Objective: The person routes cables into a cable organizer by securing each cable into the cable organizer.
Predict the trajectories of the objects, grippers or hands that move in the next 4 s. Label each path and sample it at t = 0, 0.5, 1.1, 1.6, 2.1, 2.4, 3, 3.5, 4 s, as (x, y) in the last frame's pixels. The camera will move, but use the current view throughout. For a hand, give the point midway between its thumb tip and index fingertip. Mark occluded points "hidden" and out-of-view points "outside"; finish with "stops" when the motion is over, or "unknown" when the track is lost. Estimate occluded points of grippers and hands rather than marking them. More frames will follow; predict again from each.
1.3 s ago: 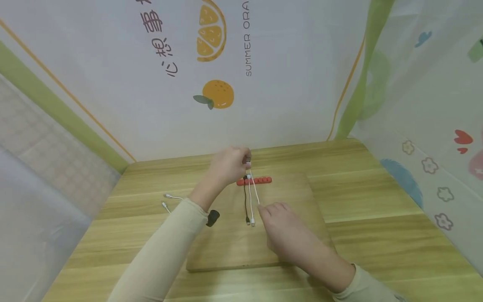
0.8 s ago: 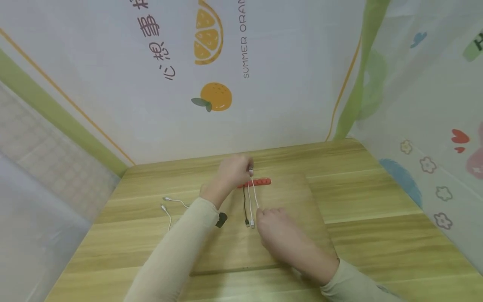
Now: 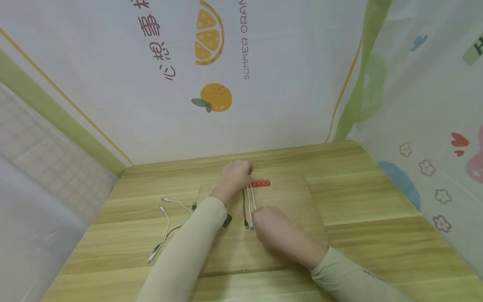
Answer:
left hand: (246, 177) (248, 177) (243, 177) (246, 177) (250, 178) (250, 179) (251, 175) (219, 174) (171, 182)
right hand: (257, 227) (257, 228) (258, 236) (259, 238) (259, 238) (259, 238) (254, 233) (233, 234) (193, 259)

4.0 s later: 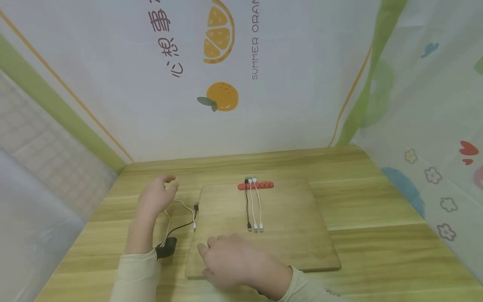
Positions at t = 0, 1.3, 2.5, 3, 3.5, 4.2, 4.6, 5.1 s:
white USB cable: (186, 206) (187, 205) (183, 204) (189, 203) (213, 195) (253, 198) (262, 190) (261, 191)
left hand: (174, 181) (166, 207) (156, 178) (164, 172) (189, 169) (243, 164) (256, 165) (255, 167)
right hand: (196, 260) (185, 269) (187, 243) (194, 254) (207, 244) (242, 240) (250, 227) (260, 221)

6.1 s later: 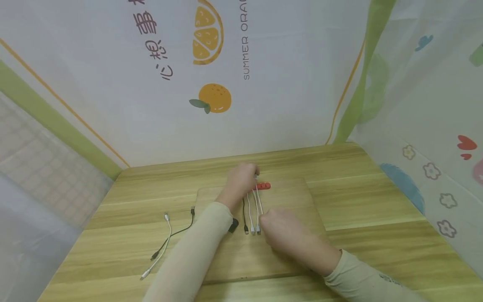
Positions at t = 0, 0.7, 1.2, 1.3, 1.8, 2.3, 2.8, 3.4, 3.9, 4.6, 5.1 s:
right hand: (268, 231) (269, 236) (264, 227) (263, 228) (267, 239) (268, 244) stops

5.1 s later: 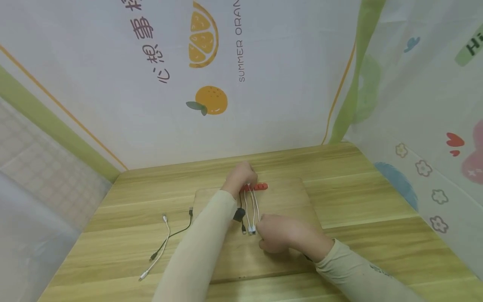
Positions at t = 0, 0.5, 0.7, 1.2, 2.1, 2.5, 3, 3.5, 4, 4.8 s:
black USB cable: (175, 233) (175, 233) (175, 233) (175, 233) (173, 234) (174, 233) (171, 234) (162, 235) (153, 235) (133, 213)
left hand: (247, 184) (247, 180) (240, 181) (212, 178) (186, 204) (186, 212) (181, 212) (172, 212) (164, 210) (150, 179)
right hand: (263, 244) (259, 243) (253, 237) (235, 240) (196, 264) (192, 271) (188, 277) (185, 280) (183, 281) (171, 266)

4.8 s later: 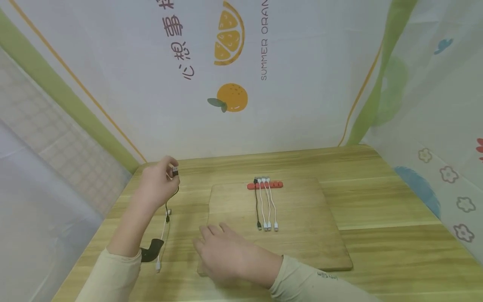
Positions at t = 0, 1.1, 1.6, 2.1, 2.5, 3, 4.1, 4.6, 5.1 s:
black USB cable: (168, 200) (218, 199) (249, 196) (271, 193) (281, 193) (279, 196) (279, 199) stops
left hand: (174, 171) (213, 168) (241, 156) (269, 160) (272, 167) (268, 178) stops
right hand: (191, 256) (213, 228) (248, 233) (273, 220) (280, 218) (278, 220) (284, 226) (284, 228) (284, 236)

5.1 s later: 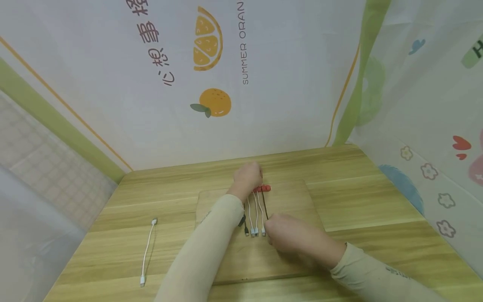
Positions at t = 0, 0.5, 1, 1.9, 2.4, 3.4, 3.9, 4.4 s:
black USB cable: (265, 206) (267, 207) (266, 208) (256, 214) stops
white USB cable: (146, 250) (146, 250) (146, 250) (146, 250) (146, 250) (151, 237) (153, 230) (168, 225)
left hand: (255, 182) (255, 183) (255, 183) (252, 182) (200, 194) (153, 222) (164, 210) (176, 205)
right hand: (271, 241) (271, 243) (273, 242) (270, 245) (231, 269) (184, 287) (185, 259) (171, 219)

